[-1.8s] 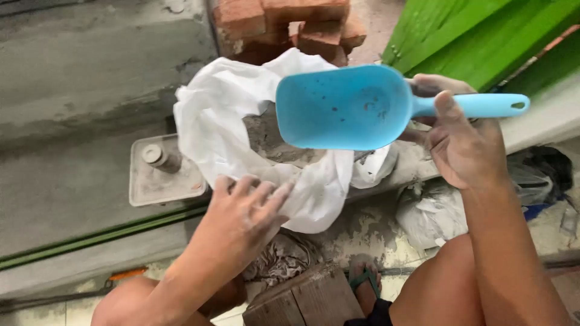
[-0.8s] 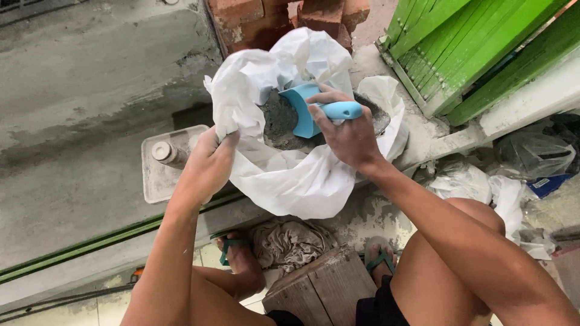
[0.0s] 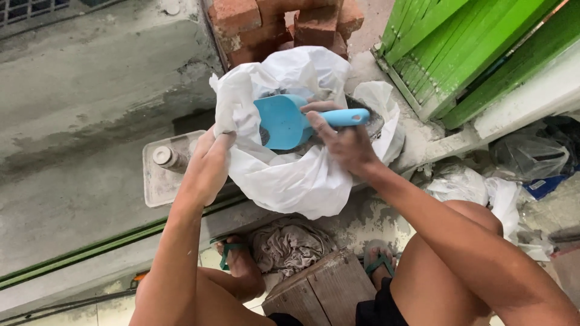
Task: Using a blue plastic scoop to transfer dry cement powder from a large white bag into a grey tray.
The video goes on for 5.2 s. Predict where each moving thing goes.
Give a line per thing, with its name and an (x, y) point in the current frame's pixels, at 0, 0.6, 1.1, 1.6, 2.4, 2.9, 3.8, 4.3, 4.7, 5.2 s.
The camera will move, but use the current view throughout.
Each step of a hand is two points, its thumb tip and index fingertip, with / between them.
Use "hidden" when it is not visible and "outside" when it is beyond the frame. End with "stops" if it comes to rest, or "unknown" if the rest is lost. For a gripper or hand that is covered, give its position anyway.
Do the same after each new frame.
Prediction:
blue plastic scoop: (297, 120) (304, 115) (311, 107) (334, 98) (308, 121) (327, 108) (312, 120) (325, 114) (352, 102) (480, 77)
large white cement bag: (283, 138) (282, 145) (279, 137) (297, 144) (293, 146) (282, 138) (285, 135) (279, 131) (280, 125) (272, 131)
left hand: (234, 134)/(244, 119) (231, 157)/(230, 135) (221, 138)/(221, 124) (260, 175)/(267, 181) (246, 172)/(260, 153) (228, 147)/(235, 125) (226, 115)/(246, 115) (216, 115)/(245, 125) (218, 104)/(230, 110) (275, 154)/(265, 109)
right hand: (309, 116)/(303, 108) (309, 112)/(302, 106) (330, 92)/(326, 85) (353, 82)/(342, 75) (325, 115)/(319, 117) (336, 102)/(331, 92) (334, 106)/(331, 96) (352, 99)/(351, 96) (408, 94)/(394, 82) (571, 93)/(541, 75)

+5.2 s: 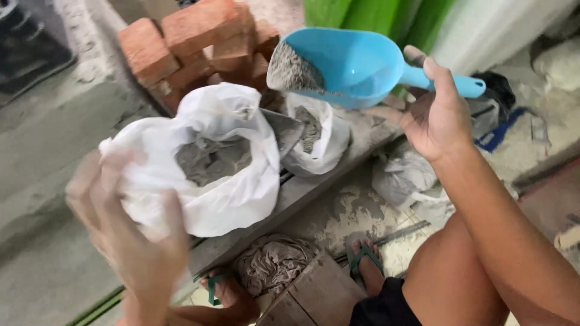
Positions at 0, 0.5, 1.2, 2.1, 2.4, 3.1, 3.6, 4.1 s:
blue plastic scoop: (358, 69) (343, 102) (314, 125) (319, 116) (316, 116) (333, 134) (339, 122) (342, 76)
left hand: (161, 192)/(124, 158) (312, 144)/(282, 157) (305, 178)/(300, 163) (307, 187)/(297, 176) (293, 177)/(287, 171) (318, 161)/(313, 143) (310, 171)/(298, 161) (316, 265)/(323, 233)
right hand: (426, 65)/(408, 54) (370, 82)/(364, 73) (310, 133)/(307, 105) (309, 123)/(313, 110) (306, 123)/(314, 106) (328, 141)/(329, 113) (339, 121)/(334, 100) (388, 79)/(383, 40)

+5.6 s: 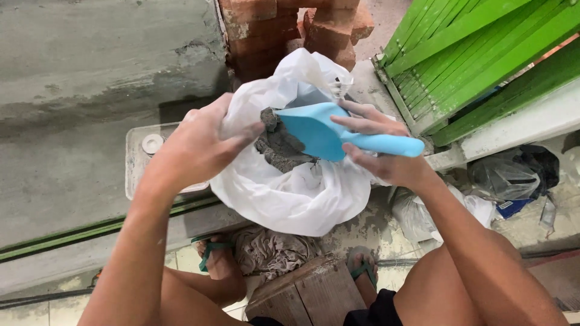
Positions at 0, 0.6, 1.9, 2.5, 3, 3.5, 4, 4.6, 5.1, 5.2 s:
blue plastic scoop: (333, 132) (320, 133) (312, 122) (335, 101) (462, 103) (445, 150) (423, 133) (474, 84) (338, 128) (326, 128)
large white cement bag: (290, 149) (292, 150) (287, 146) (287, 135) (279, 129) (275, 131) (282, 134) (286, 129) (287, 133) (289, 135)
left hand: (256, 128)/(249, 110) (246, 106)/(261, 114) (228, 90)/(257, 94) (211, 83)/(234, 75) (212, 67)/(196, 51) (210, 68)/(192, 45) (197, 60)/(189, 38) (227, 67)/(223, 70) (219, 55)/(241, 74) (224, 56)/(243, 78)
right hand: (341, 147)/(328, 119) (327, 137)/(319, 119) (343, 121)/(338, 106) (383, 103)/(373, 90) (526, 126)/(505, 103) (476, 152)/(469, 140) (423, 147)/(420, 130) outside (359, 127)/(349, 102) (332, 132)/(325, 112)

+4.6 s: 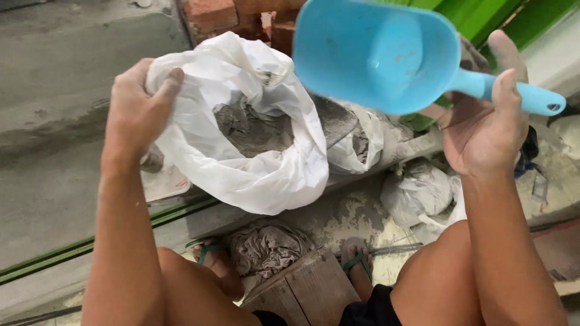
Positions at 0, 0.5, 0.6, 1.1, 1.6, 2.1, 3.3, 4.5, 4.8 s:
blue plastic scoop: (399, 62) (285, 117) (280, 120) (285, 111) (271, 109) (296, 109) (279, 115) (292, 120) (309, 105)
large white cement bag: (245, 125) (243, 128) (245, 129) (242, 134) (238, 129) (255, 145) (263, 142) (259, 135) (254, 127)
left hand: (179, 73)/(179, 77) (169, 63)/(194, 79) (173, 63)/(195, 82) (172, 70)/(196, 80) (168, 68)/(191, 89) (216, 149)/(209, 134) (219, 119)/(241, 107) (209, 100)/(222, 92) (192, 88)/(203, 73)
right hand: (509, 80)/(495, 38) (303, 114)/(292, 92) (285, 123)/(277, 105) (279, 116)/(273, 95) (277, 102)/(271, 82) (286, 125)/(273, 104) (275, 108)/(269, 84) (299, 109)/(300, 96) (327, 92)/(327, 87)

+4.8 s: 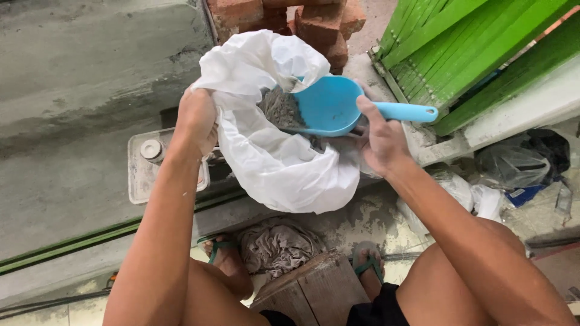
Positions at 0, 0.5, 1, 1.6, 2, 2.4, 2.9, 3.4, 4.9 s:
blue plastic scoop: (337, 107) (412, 98) (476, 140) (428, 147) (407, 141) (458, 104) (415, 107) (322, 118) (324, 104)
large white cement bag: (279, 127) (278, 125) (278, 125) (278, 125) (278, 125) (278, 125) (278, 125) (280, 143) (274, 131)
small white plastic bag: (384, 137) (384, 137) (384, 137) (381, 140) (390, 143) (388, 143) (394, 148) stops
left hand: (218, 85)/(229, 68) (241, 89)/(199, 49) (406, 203)/(378, 184) (348, 148)/(345, 154) (365, 156)/(364, 163) (368, 161)/(356, 167) (313, 150)/(327, 150) (249, 146)/(250, 119) (228, 117)/(228, 93)
right hand: (360, 94)/(357, 88) (464, 100)/(444, 78) (522, 145)/(499, 145) (429, 142)/(433, 130) (398, 158)/(396, 137) (466, 111)/(488, 82) (462, 127)/(454, 74) (317, 128)/(310, 101) (353, 92)/(351, 96)

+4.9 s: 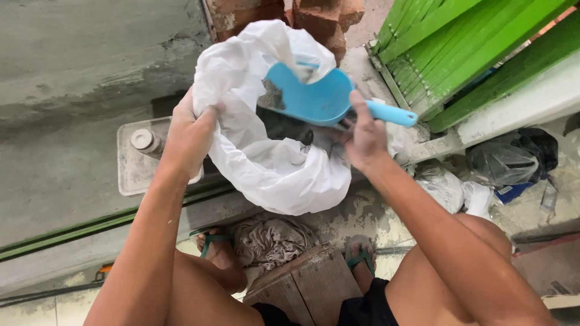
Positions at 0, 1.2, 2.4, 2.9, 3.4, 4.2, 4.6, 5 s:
blue plastic scoop: (322, 97) (459, 133) (466, 91) (356, 112) (326, 101) (317, 118) (323, 118) (342, 107)
large white cement bag: (272, 122) (270, 113) (270, 113) (270, 113) (295, 117) (293, 132) (294, 122) (280, 99)
left hand: (225, 107)/(225, 83) (340, 146)/(337, 129) (402, 192)/(385, 160) (238, 102)/(188, 64) (253, 98)/(259, 77) (277, 69)/(299, 32) (286, 3)/(289, 17) (337, 211)/(331, 142)
right hand: (352, 85)/(349, 90) (494, 131)/(488, 118) (489, 101)/(502, 72) (384, 122)/(374, 95) (321, 116)/(306, 98) (315, 138)/(304, 121) (322, 134)/(311, 121) (341, 115)/(335, 97)

